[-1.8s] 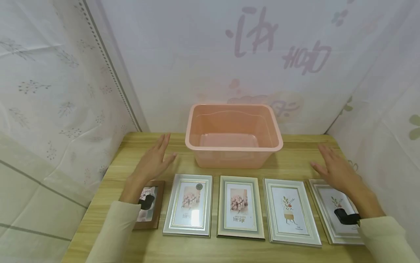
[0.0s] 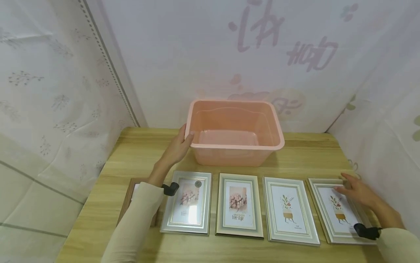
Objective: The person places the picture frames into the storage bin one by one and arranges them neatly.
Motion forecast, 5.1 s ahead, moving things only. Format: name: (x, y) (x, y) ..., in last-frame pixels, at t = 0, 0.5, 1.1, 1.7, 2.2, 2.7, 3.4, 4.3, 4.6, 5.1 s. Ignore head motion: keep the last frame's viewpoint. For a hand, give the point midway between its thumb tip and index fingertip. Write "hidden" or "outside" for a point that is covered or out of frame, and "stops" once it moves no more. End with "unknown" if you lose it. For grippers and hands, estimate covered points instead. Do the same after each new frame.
cream picture frame with potted plant print: (338, 210) (338, 210) (340, 209) (343, 209) (344, 207) (340, 191) (335, 164) (337, 111) (335, 104) (321, 94)
right hand: (337, 181) (340, 183) (343, 184) (351, 181) (351, 178) unknown

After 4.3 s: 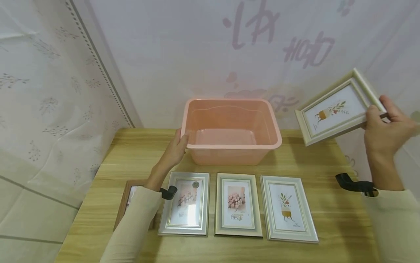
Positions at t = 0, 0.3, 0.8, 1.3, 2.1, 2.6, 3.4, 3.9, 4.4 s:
cream picture frame with potted plant print: (335, 110) (333, 102) (318, 92) (303, 90) (283, 98) (275, 99) (269, 111) (266, 120) (262, 127)
right hand: (379, 100) (378, 93) (359, 83) (344, 80) (317, 87) (309, 88) (296, 98) (284, 110) (277, 119)

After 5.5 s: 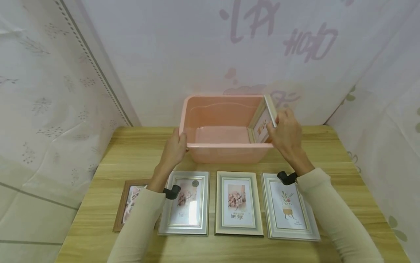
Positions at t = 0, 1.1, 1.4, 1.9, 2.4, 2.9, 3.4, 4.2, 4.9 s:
white picture frame with potted plant print: (288, 205) (288, 205) (288, 205) (288, 205) (289, 205) (289, 205) (291, 208) (293, 206) (297, 200)
right hand: (272, 124) (282, 127) (287, 142) (288, 171) (287, 181) (288, 180) (290, 179) (293, 180) (299, 174)

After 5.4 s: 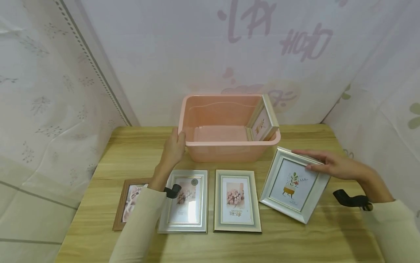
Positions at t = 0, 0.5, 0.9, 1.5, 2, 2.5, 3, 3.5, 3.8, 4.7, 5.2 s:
white picture frame with potted plant print: (293, 184) (293, 165) (285, 136) (276, 112) (273, 99) (262, 104) (258, 109) (256, 113) (254, 114) (252, 118) (251, 121)
right hand: (298, 159) (306, 143) (309, 115) (307, 90) (299, 81) (283, 86) (274, 92) (270, 96) (266, 98) (255, 109) (251, 114)

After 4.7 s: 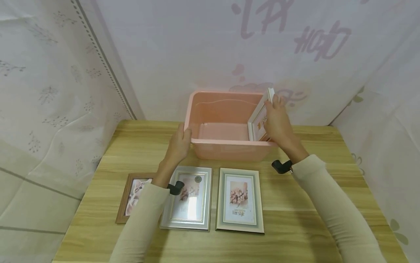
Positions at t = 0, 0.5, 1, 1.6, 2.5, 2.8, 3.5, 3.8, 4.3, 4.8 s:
right hand: (264, 109) (260, 114) (259, 115) (262, 112) (266, 127) (262, 138) (244, 172) (246, 174) (245, 179) (247, 179)

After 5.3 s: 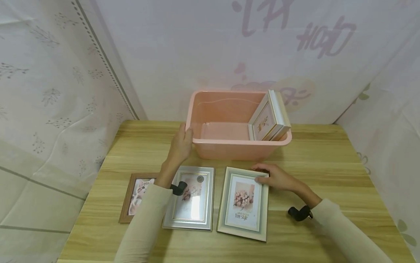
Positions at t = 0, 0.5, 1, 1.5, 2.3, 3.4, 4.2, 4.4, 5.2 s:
gold picture frame with pink bouquet print: (243, 202) (245, 205) (244, 205) (245, 204) (246, 190) (261, 146) (273, 110) (271, 99) (268, 96)
right hand: (249, 176) (248, 176) (247, 176) (248, 176) (249, 166) (278, 121) (299, 84) (301, 75) (293, 78)

